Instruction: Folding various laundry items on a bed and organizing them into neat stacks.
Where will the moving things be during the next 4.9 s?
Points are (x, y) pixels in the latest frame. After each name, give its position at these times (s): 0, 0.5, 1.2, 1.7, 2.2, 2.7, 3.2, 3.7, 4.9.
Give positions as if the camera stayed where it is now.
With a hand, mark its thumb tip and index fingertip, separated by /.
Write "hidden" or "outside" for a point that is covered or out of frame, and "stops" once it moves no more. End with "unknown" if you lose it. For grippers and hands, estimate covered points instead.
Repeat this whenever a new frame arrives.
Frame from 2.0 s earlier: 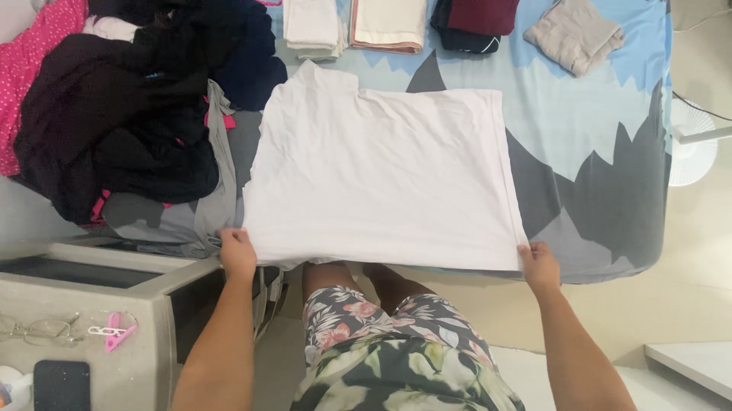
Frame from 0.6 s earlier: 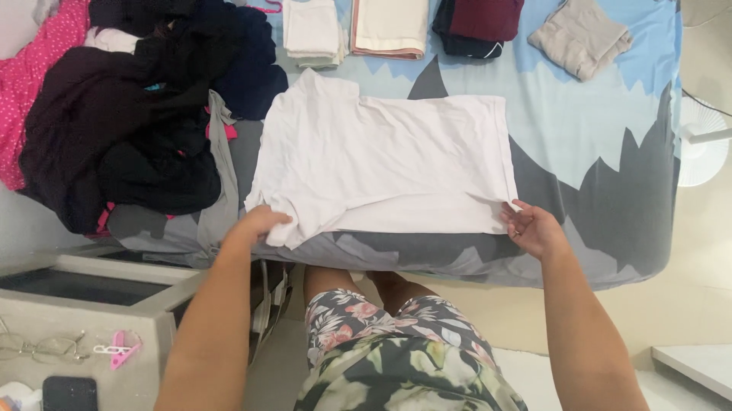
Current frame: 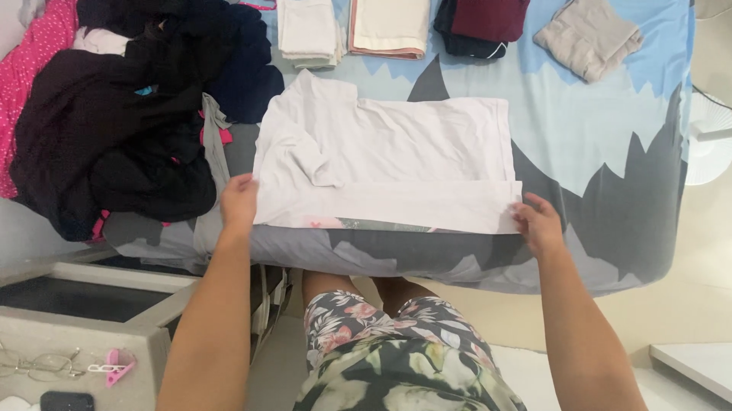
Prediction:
white graphic T-shirt: (385, 163) (384, 164) (387, 165) (385, 166) (388, 170) (397, 200) (402, 215) (401, 209) (400, 227)
left hand: (255, 180)/(252, 176) (263, 212)/(250, 209) (281, 177)/(262, 182) (272, 181)/(256, 184) (258, 218)/(251, 217) (259, 265)/(256, 260) (246, 272)/(243, 267) (296, 177)/(283, 193) (288, 167)/(283, 172)
right hand: (518, 207)/(524, 194) (511, 216)/(515, 224) (505, 184)/(509, 184) (507, 187)/(512, 190) (521, 202)/(524, 208) (536, 246)/(536, 248) (546, 266)/(553, 263) (517, 187)/(528, 178) (507, 159)/(515, 176)

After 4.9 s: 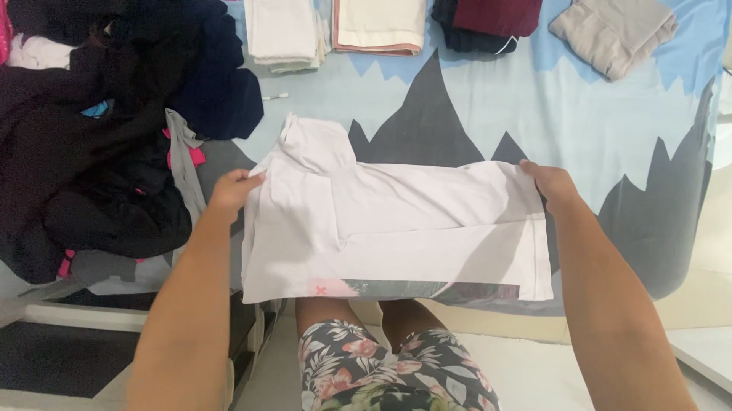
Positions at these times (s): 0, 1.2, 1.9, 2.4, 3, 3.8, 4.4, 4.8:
left hand: (264, 176)/(260, 179) (301, 141)/(290, 133) (299, 124)/(294, 132) (315, 137)/(311, 127) (309, 161)/(307, 139) (287, 95)/(276, 87) (271, 94)/(271, 77) (283, 115)/(273, 101)
right hand: (524, 162)/(530, 179) (551, 165)/(553, 174) (553, 162)/(554, 172) (544, 160)/(563, 160) (333, 157)/(318, 118) (357, 121)/(365, 117) (361, 107)/(366, 100) (391, 109)/(393, 94)

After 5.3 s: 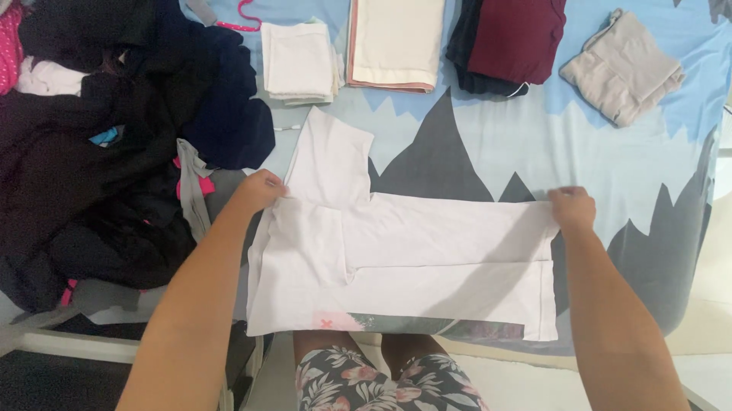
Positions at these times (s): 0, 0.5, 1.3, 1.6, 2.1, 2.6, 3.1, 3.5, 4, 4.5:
white graphic T-shirt: (400, 260) (398, 262) (401, 258) (404, 256) (404, 279) (401, 287) (400, 291) (393, 284) (384, 290) (391, 284)
left hand: (287, 188)/(279, 184) (281, 183)/(272, 181) (283, 167)/(278, 165) (288, 161)/(284, 160) (269, 278)/(260, 276) (271, 305)/(260, 298) (259, 272)/(256, 265) (255, 266)/(250, 252) (246, 270)/(248, 256) (242, 238)/(232, 237)
right hand: (551, 192)/(562, 190) (546, 211)/(544, 206) (551, 202)/(552, 198) (567, 201)/(562, 196) (553, 281)/(550, 277) (551, 295)/(546, 292) (549, 273)/(566, 264) (325, 304)/(328, 269) (312, 287)/(320, 295) (412, 261)/(406, 253)

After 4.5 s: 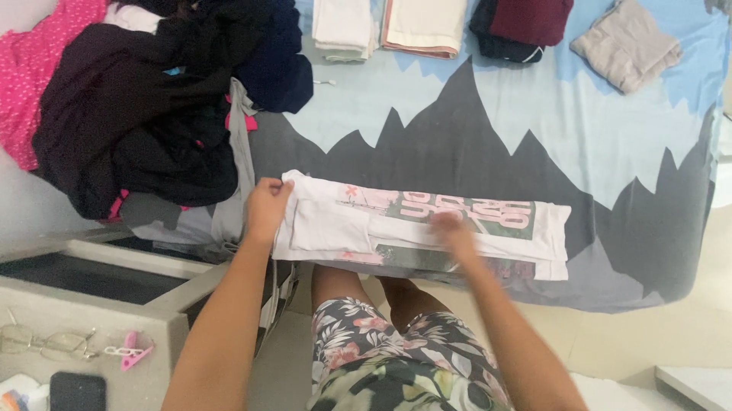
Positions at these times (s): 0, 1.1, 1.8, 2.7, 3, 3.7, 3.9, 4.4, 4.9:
left hand: (292, 184)/(281, 187) (276, 180)/(280, 189) (297, 182)/(280, 175) (383, 241)/(384, 229) (365, 222)/(359, 195) (358, 220)/(352, 192) (360, 223)/(348, 188) (336, 198)/(309, 172) (427, 255)/(427, 221)
right hand: (437, 225)/(431, 221) (571, 199)/(572, 211) (536, 217)/(555, 192) (437, 255)/(434, 241) (481, 251)/(483, 236) (460, 244)/(465, 229) (400, 233)/(403, 207) (541, 207)/(559, 190) (548, 241)/(568, 246)

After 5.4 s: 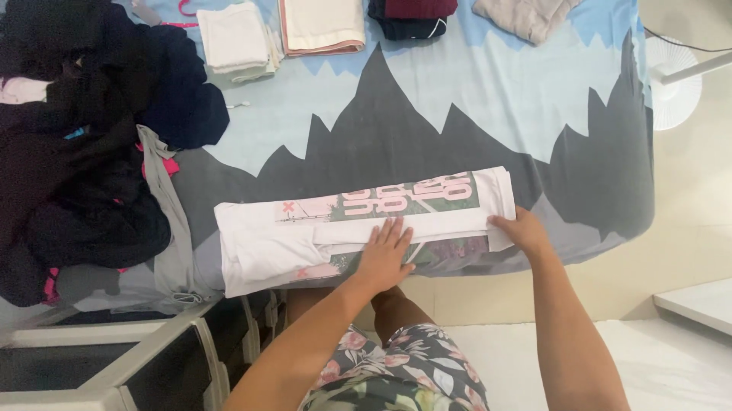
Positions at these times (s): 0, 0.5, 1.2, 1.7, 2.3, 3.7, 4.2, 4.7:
white graphic T-shirt: (366, 233) (351, 235) (344, 236) (342, 237) (343, 237) (302, 242) (345, 220) (333, 231)
left hand: (412, 267)/(410, 227) (409, 204)/(418, 206) (408, 224)/(393, 206) (408, 224)/(406, 220) (398, 229)/(385, 204) (322, 260)/(316, 241) (382, 243)/(374, 217) (316, 235)/(320, 227)
right hand: (491, 218)/(500, 214) (457, 232)/(457, 211) (422, 241)/(430, 231) (413, 244)/(421, 240) (446, 227)/(461, 214) (369, 246)/(380, 244) (403, 210)/(413, 203) (334, 270)/(336, 265)

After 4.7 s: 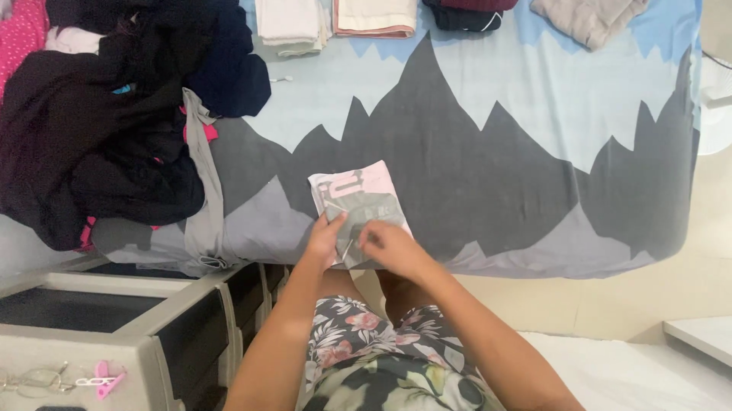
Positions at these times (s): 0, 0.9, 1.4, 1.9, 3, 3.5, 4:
white graphic T-shirt: (360, 211) (375, 191) (374, 201) (394, 167) (367, 209) (349, 213) (348, 210)
left hand: (344, 213)/(347, 206) (316, 189)/(367, 186) (326, 229)/(340, 227) (377, 207)/(370, 170) (284, 200)/(305, 202) (302, 230)/(287, 217) (374, 208)/(374, 218)
right hand: (363, 248)/(364, 243) (378, 224)/(378, 200) (396, 264)/(387, 243) (422, 175)/(391, 179) (319, 240)/(325, 217) (343, 256)/(338, 247) (409, 212)/(412, 184)

